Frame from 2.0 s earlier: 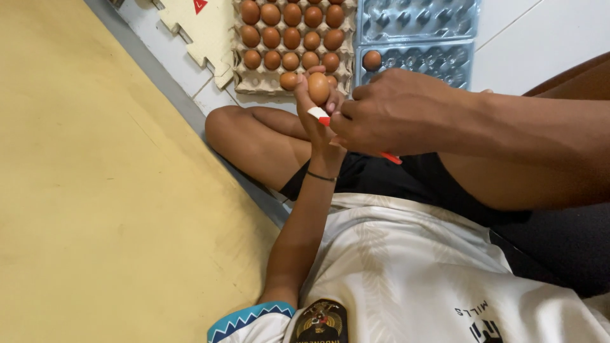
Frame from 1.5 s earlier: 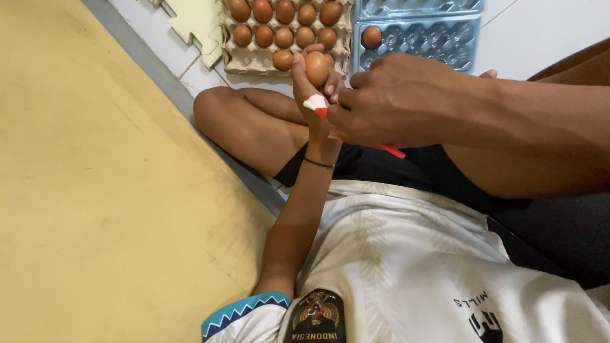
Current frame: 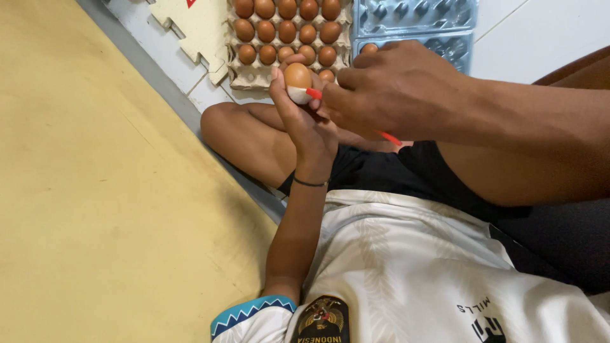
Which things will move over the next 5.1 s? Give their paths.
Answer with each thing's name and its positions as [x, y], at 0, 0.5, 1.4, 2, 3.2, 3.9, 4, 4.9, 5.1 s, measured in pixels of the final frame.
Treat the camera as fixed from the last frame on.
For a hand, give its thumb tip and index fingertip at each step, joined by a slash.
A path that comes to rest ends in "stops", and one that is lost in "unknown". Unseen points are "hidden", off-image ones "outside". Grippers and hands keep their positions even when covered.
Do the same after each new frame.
brown egg: [297, 79] [299, 83] [311, 82] [328, 83] [293, 86] [252, 89] [256, 90] [275, 101] [303, 110]
red brush with white bristles: [344, 114] [348, 133] [349, 128] [351, 135] [348, 92] hidden hidden hidden hidden
left hand: [274, 73]/[300, 63] [277, 73]/[302, 65] [291, 72]/[314, 66] [310, 75]/[336, 66] [260, 73]/[304, 56] [220, 79]/[255, 63] [223, 79]/[258, 63] [229, 88]/[281, 67] [267, 92]/[315, 78]
right hand: [346, 112]/[340, 95] [350, 125]/[356, 119] [348, 124]/[362, 116] [364, 127]/[359, 115] [345, 87]/[351, 70] [333, 106]/[339, 112] [340, 105]/[347, 102] [338, 112]/[341, 110] [337, 111]/[338, 108]

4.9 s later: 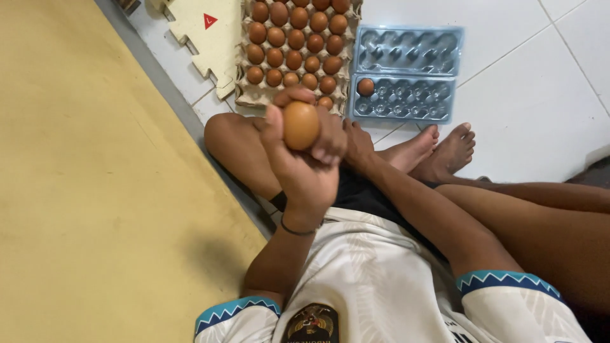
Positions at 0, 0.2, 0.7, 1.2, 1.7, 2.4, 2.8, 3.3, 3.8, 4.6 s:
brown egg: [300, 125] [327, 136] [287, 122] [323, 129] [311, 127] [311, 142] [299, 137] [302, 135] stops
red brush with white bristles: hidden hidden [372, 93] [433, 132] [409, 123] [408, 125] [401, 133] [401, 139] [397, 127] [401, 131]
left hand: [260, 109]/[311, 95] [297, 116]/[342, 109] [254, 108]/[294, 93] [299, 112]/[329, 101] [281, 113]/[306, 96] [283, 128]/[319, 117] [267, 121]/[306, 112] [272, 120]/[311, 113] [275, 118]/[306, 103] [276, 120]/[310, 108]
right hand: [339, 138]/[341, 136] [338, 137]/[339, 134] [364, 91]/[349, 86] [407, 136]/[391, 125] [384, 134]/[370, 120] [401, 133]/[377, 101] [398, 128]/[375, 132] [386, 153]/[381, 150] [391, 128]/[377, 137] [393, 128]/[387, 150]

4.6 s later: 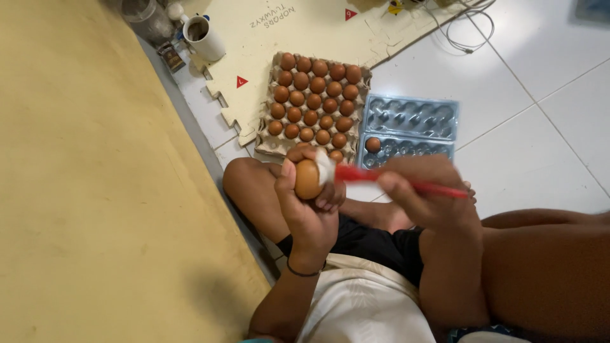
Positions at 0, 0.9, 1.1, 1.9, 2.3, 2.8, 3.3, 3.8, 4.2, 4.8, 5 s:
brown egg: [307, 179] [313, 177] [318, 170] [312, 175] [306, 173] [316, 179] [311, 180] [312, 181] [305, 180] [315, 180] [315, 182]
red brush with white bristles: [391, 181] [393, 202] [397, 203] [398, 179] [375, 207] [389, 188] [389, 178] [389, 176] [382, 187] [386, 197] [393, 177]
left hand: [284, 165]/[314, 156] [293, 159]/[323, 155] [286, 156]/[315, 141] [290, 157]/[312, 154] [283, 157]/[302, 150] [296, 160]/[320, 151] [292, 160]/[316, 148] [291, 159]/[318, 147] [284, 161]/[312, 147] [291, 163]/[322, 151] [293, 163]/[318, 150]
right hand: [384, 179]/[379, 197] [387, 221]/[399, 225] [387, 209]/[385, 218] [391, 174]/[381, 184] [358, 209]/[345, 208] [382, 189]/[370, 186] [386, 178]/[368, 172] [384, 176]/[367, 168] [370, 189]/[359, 189] [380, 199]/[372, 204] [389, 175]/[375, 176]

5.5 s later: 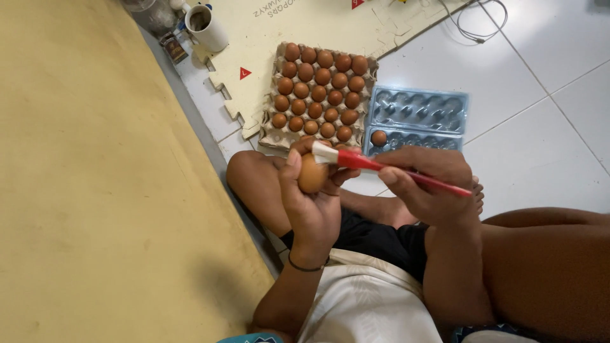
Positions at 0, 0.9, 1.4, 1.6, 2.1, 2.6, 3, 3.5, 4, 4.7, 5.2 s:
red brush with white bristles: [392, 171] [379, 187] [378, 182] [378, 198] [375, 200] [377, 202] [388, 171] [390, 169] [386, 174] [375, 202] [378, 192]
left hand: [291, 152]/[314, 144] [287, 152]/[308, 148] [283, 152]/[305, 150] [285, 150]/[308, 148] [283, 150]/[305, 147] [284, 148]/[306, 146] [291, 150]/[309, 146] [287, 149]/[307, 147] [292, 154]/[301, 153] [285, 149]/[312, 146] [283, 152]/[312, 146]
right hand: [388, 169]/[372, 166] [376, 192]/[362, 186] [376, 184]/[365, 183] [365, 203]/[359, 202] [363, 203]/[357, 202] [363, 204]/[357, 204] [385, 169]/[370, 168] [387, 164]/[371, 160] [386, 171]/[368, 170] [362, 205]/[356, 204] [369, 198]/[358, 200]

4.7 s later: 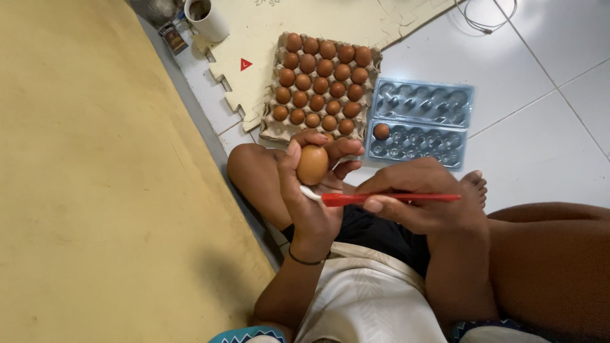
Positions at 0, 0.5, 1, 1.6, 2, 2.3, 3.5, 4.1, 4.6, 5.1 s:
red brush with white bristles: [380, 198] [382, 188] [389, 172] [386, 186] [390, 168] [396, 165] [386, 175] [386, 185] [391, 164] [386, 162]
right hand: [367, 200]/[360, 200] [373, 194]/[362, 195] [383, 172]/[369, 172] [381, 190]/[368, 188] [389, 167]/[371, 166] [390, 162]/[376, 159] [379, 174]/[367, 176] [376, 185]/[366, 190] [389, 161]/[373, 157] [382, 162]/[368, 155]

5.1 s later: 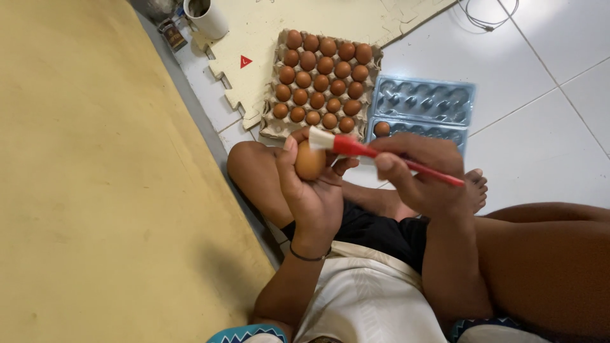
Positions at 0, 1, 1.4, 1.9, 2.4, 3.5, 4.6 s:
brown egg: [310, 160] [343, 170] [380, 185] [381, 174] [375, 181] [364, 180] [363, 184]
red brush with white bristles: [386, 158] [404, 259] [506, 218] [458, 236] [442, 229] [444, 232] [431, 264]
left hand: [288, 138]/[308, 136] [325, 152]/[355, 148] [368, 166]/[402, 161] [365, 147]/[400, 157] [354, 157]/[390, 163] [348, 158]/[379, 161] [342, 165]/[375, 165]
right hand: [382, 158]/[368, 151] [403, 283]/[377, 251] [487, 227]/[472, 190] [452, 246]/[451, 256] [454, 257]/[448, 223] [451, 263]/[446, 222] [429, 281]/[421, 245]

